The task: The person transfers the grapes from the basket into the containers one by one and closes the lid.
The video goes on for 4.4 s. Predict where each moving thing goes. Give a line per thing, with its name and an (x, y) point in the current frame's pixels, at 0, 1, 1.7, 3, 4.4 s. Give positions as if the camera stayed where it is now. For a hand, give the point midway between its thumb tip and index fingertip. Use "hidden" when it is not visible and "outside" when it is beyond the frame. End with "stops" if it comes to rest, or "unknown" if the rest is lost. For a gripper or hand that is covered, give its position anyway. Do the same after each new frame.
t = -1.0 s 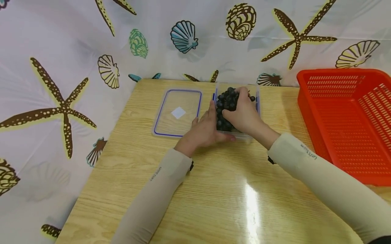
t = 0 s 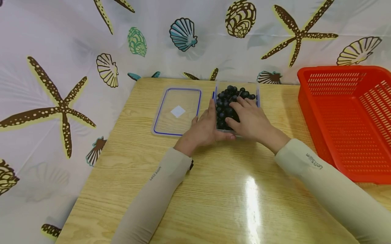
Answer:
clear plastic lid with blue rim: (178, 111) (178, 111) (178, 111) (178, 111) (172, 102)
right hand: (215, 113) (220, 105) (219, 114) (188, 109) (175, 103)

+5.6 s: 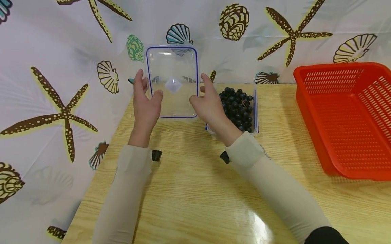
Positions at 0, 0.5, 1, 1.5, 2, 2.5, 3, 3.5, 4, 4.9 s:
clear plastic lid with blue rim: (173, 83) (173, 80) (173, 77) (174, 75) (187, 80) (198, 83) (214, 90) (226, 99) (231, 105) (232, 106)
left hand: (145, 83) (141, 83) (139, 82) (134, 78) (140, 77) (160, 81) (180, 87) (195, 96) (201, 99) (204, 100)
right hand: (188, 89) (188, 87) (189, 85) (198, 80) (204, 80) (209, 84) (217, 92) (232, 96) (235, 101) (236, 106)

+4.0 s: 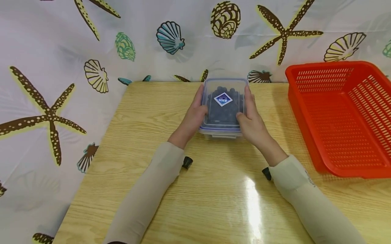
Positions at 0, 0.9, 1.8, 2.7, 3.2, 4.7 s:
right hand: (228, 100) (229, 105) (234, 106) (231, 102) (231, 102) (232, 97)

